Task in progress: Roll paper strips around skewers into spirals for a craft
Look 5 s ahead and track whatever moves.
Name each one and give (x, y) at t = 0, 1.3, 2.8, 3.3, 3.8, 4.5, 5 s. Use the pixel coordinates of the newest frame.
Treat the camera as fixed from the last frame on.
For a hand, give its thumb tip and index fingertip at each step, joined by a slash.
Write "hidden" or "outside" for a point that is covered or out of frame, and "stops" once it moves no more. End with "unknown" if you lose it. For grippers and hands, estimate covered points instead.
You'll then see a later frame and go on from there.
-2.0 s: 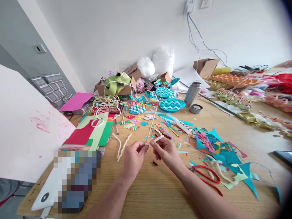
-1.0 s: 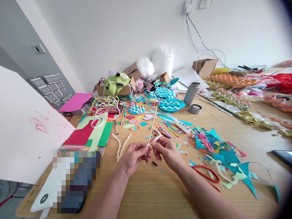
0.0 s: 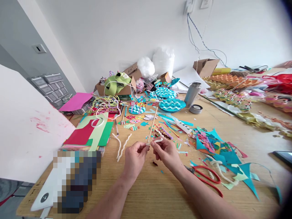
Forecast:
wooden skewer: (151, 129) (152, 131) (153, 132) (153, 131) (153, 133) (155, 133) (157, 137)

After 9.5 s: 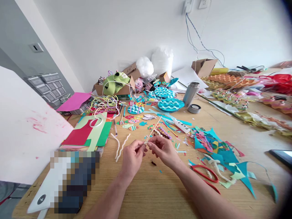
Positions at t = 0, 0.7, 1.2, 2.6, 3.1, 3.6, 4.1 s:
white wavy paper strip: (145, 144) (145, 144) (147, 144) (144, 142) (145, 145) (145, 150) (144, 151)

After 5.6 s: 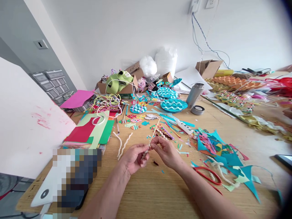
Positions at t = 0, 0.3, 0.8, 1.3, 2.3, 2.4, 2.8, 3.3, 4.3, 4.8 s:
white wavy paper strip: (146, 152) (145, 153) (146, 146) (148, 146) stops
left hand: (149, 146)/(150, 149) (150, 146)/(147, 148) (147, 144)/(144, 146) (150, 146)/(146, 148) (150, 146)/(147, 149) (150, 146)/(147, 148) (152, 147)/(149, 150) (150, 144)/(148, 148) (151, 143)/(150, 147) (152, 144)/(151, 149)

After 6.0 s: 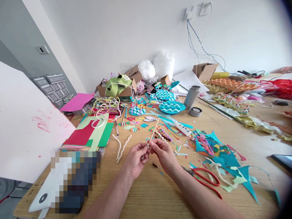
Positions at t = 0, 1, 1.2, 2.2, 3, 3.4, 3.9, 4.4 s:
wooden skewer: (151, 138) (150, 139) (151, 140) (155, 141) (158, 145) (145, 171) (137, 176) (137, 176)
white wavy paper strip: (148, 146) (147, 147) (148, 147) (151, 149) (134, 142) (131, 139) (140, 144) (142, 142)
left hand: (150, 147)/(149, 148) (149, 146)/(146, 150) (151, 147)/(148, 151) (153, 149)/(156, 155) (137, 140)/(139, 137) (135, 138)/(135, 131) (146, 142)/(144, 136) (145, 143)/(145, 138)
right hand: (151, 142)/(149, 146) (150, 143)/(149, 149) (149, 144)/(150, 149) (154, 139)/(155, 145) (158, 136)/(160, 144) (140, 157)/(146, 168) (144, 150)/(144, 150) (147, 147)/(147, 149)

